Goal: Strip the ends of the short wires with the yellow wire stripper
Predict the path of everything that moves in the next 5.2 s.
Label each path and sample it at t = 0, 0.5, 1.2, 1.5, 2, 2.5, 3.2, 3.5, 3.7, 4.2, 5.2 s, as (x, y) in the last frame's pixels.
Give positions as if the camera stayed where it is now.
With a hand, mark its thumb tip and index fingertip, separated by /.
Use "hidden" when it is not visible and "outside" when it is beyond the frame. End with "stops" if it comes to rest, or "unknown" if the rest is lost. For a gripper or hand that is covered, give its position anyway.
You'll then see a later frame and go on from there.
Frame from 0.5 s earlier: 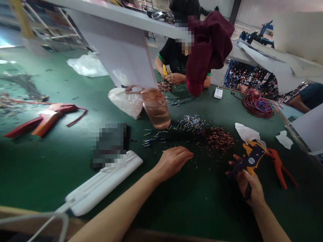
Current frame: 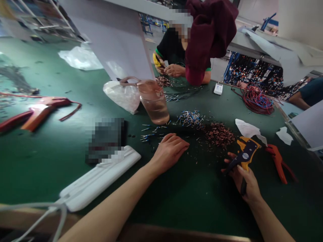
yellow and navy wire stripper: (245, 156) (247, 159) (235, 168) (230, 177) (226, 178) (225, 179) (227, 182) (230, 178) (229, 175) (230, 171) (223, 172)
short thin black wire: hidden (202, 173) (204, 160) (196, 151) (188, 148) (184, 148) (181, 148) (181, 148) (181, 146) (181, 151) (177, 157)
left hand: (187, 146)/(189, 146) (210, 175)/(214, 174) (214, 164)/(208, 164) (207, 155)/(201, 153) (206, 153)/(200, 154) (209, 157)/(202, 157) (210, 159)/(205, 159) (210, 159)/(205, 159) (209, 157)/(203, 158) (212, 165)/(208, 164) (213, 167)/(209, 169)
right hand: (238, 165)/(235, 154) (238, 170)/(232, 160) (227, 187)/(216, 170) (223, 194)/(214, 175) (223, 195)/(209, 180) (222, 197)/(209, 180) (220, 195)/(214, 191) (222, 189)/(218, 190) (224, 190)/(216, 179) (222, 186)/(215, 176) (212, 181)/(211, 189)

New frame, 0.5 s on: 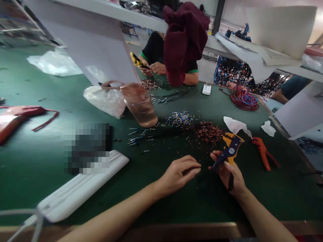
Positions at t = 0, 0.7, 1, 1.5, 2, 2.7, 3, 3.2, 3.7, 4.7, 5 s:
yellow and navy wire stripper: (232, 151) (221, 160) (217, 169) (213, 170) (212, 171) (215, 174) (217, 171) (216, 167) (216, 163) (210, 165) (212, 165)
short thin black wire: (191, 168) (191, 156) (183, 148) (175, 145) (171, 146) (168, 146) (168, 146) (168, 145) (168, 150) (164, 155) (165, 157)
left hand: (198, 169)/(202, 168) (201, 158)/(196, 160) (194, 151)/(188, 150) (192, 149)/(187, 151) (194, 152)/(189, 154) (196, 154)/(192, 155) (196, 154)/(192, 155) (195, 152)/(191, 154) (199, 159)/(195, 159) (199, 161)/(196, 163) (199, 163)/(197, 164)
right hand: (224, 161)/(219, 153) (214, 177)/(204, 165) (210, 185)/(203, 169) (210, 186)/(198, 174) (209, 188)/(198, 175) (208, 186)/(203, 184) (210, 181)/(207, 183) (211, 181)/(204, 173) (209, 178)/(203, 170) (200, 174)/(200, 183) (201, 173)/(203, 185)

